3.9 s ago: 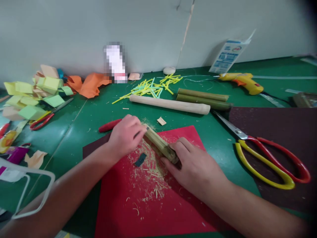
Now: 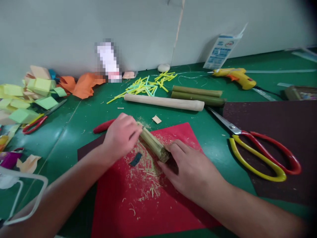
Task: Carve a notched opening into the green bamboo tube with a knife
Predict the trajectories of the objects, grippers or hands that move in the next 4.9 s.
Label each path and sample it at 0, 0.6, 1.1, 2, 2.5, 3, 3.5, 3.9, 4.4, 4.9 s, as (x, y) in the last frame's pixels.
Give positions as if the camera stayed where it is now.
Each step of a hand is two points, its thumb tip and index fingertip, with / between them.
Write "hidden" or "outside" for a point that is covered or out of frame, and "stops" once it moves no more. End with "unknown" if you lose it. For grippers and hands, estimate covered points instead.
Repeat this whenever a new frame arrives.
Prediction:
notched green bamboo tube: (153, 142) (153, 143) (155, 143) (153, 143) (153, 143) (154, 141) (155, 141) (154, 141) (155, 142) (159, 147)
small folded dark sandpaper piece: (142, 128) (144, 128) (148, 132) (143, 130) (144, 131) (146, 128) (145, 127) (151, 134) (151, 133) (145, 130)
dusty green-gray sandpaper scrap: (166, 155) (166, 155) (167, 156) (165, 155) (165, 156) (167, 154) (168, 154) (167, 153) (167, 154) (174, 161)
left hand: (148, 137)/(146, 140) (147, 138)/(146, 138) (150, 142)/(148, 144) (145, 136)/(143, 139) (144, 137)/(143, 139) (147, 138)/(147, 138) (148, 138)/(148, 137) (146, 137)/(148, 134) (145, 135)/(148, 133) (143, 135)/(145, 133)
right hand: (164, 161)/(167, 157) (164, 161)/(165, 156) (164, 161)/(167, 157) (164, 162)/(167, 158) (164, 161)/(167, 157) (164, 159)/(168, 156) (164, 158)/(169, 156) (164, 159)/(169, 156) (165, 160)/(169, 156) (180, 167)/(180, 167)

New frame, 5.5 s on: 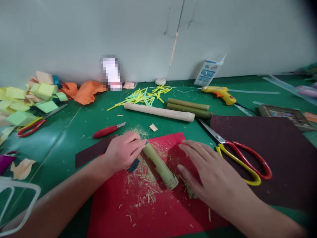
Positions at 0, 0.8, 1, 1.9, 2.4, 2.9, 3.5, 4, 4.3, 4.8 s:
notched green bamboo tube: (159, 165) (159, 165) (159, 165) (159, 165) (159, 165) (151, 143) (153, 145) stops
small folded dark sandpaper piece: (147, 141) (144, 141) (146, 140) (143, 137) (143, 136) (139, 127) (150, 141) (142, 135) (146, 137) (140, 131)
dusty green-gray sandpaper scrap: (190, 190) (190, 190) (190, 190) (190, 190) (190, 170) (165, 156) stops
red sheet mat: (148, 187) (149, 187) (147, 182) (145, 163) stops
left hand: (143, 147)/(145, 145) (141, 145)/(145, 143) (143, 142)/(147, 142) (142, 138)/(145, 137) (141, 138)/(144, 138) (136, 132)/(140, 129) (144, 143)/(145, 143) (145, 142)/(145, 143) (147, 143)/(147, 144) (144, 139)/(145, 140)
right hand: (183, 167)/(181, 149) (175, 135)/(176, 137) (175, 132)/(177, 136) (181, 158)/(174, 149) (188, 171)/(183, 155) (163, 160)/(167, 156) (162, 160)/(167, 159) stops

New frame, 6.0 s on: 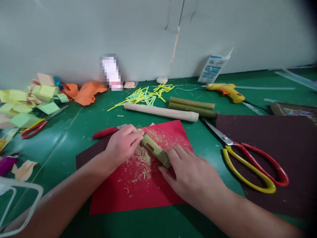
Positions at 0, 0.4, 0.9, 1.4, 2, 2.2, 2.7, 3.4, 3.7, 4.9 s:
small folded dark sandpaper piece: (144, 133) (149, 139) (143, 133) (149, 139) (148, 139) (143, 133) (152, 142) (152, 143) (143, 134) (147, 140)
left hand: (143, 137)/(144, 137) (145, 141)/(148, 139) (141, 135)/(143, 134) (145, 142)/(146, 142) (145, 139)/(146, 140) (144, 139)/(145, 141) (145, 141)/(147, 141) (147, 143)/(149, 142) (145, 141)/(146, 141) (143, 142)/(144, 142)

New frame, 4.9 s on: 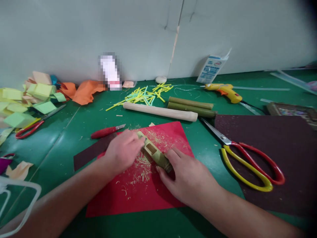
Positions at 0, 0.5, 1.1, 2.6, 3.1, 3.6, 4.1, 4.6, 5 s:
small folded dark sandpaper piece: (146, 139) (147, 139) (140, 131) (143, 135) stops
left hand: (142, 142)/(143, 142) (142, 141)/(145, 139) (139, 136)/(141, 135) (145, 143)/(146, 141) (146, 144)/(147, 143) (146, 146)/(147, 144) (146, 145)/(146, 144) (144, 143)/(146, 142) (143, 141)/(145, 140)

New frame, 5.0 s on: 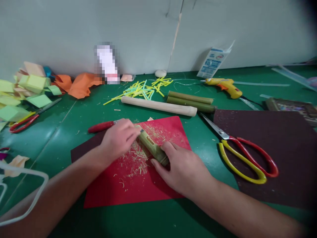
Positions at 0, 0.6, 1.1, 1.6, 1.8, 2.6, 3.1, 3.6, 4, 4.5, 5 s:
small folded dark sandpaper piece: (142, 131) (135, 127) (147, 136) (139, 128) (144, 132) (140, 128) (145, 134) (152, 143) (147, 135) (142, 129) (145, 133)
left hand: (141, 136)/(143, 135) (133, 132)/(135, 130) (143, 140)/(145, 139) (143, 137)/(144, 136) (144, 138)/(144, 137) (144, 138)/(145, 139) (144, 139)/(146, 139) (146, 141)/(147, 140) (143, 137)/(145, 135) (145, 138)/(145, 138) (145, 138)/(145, 138)

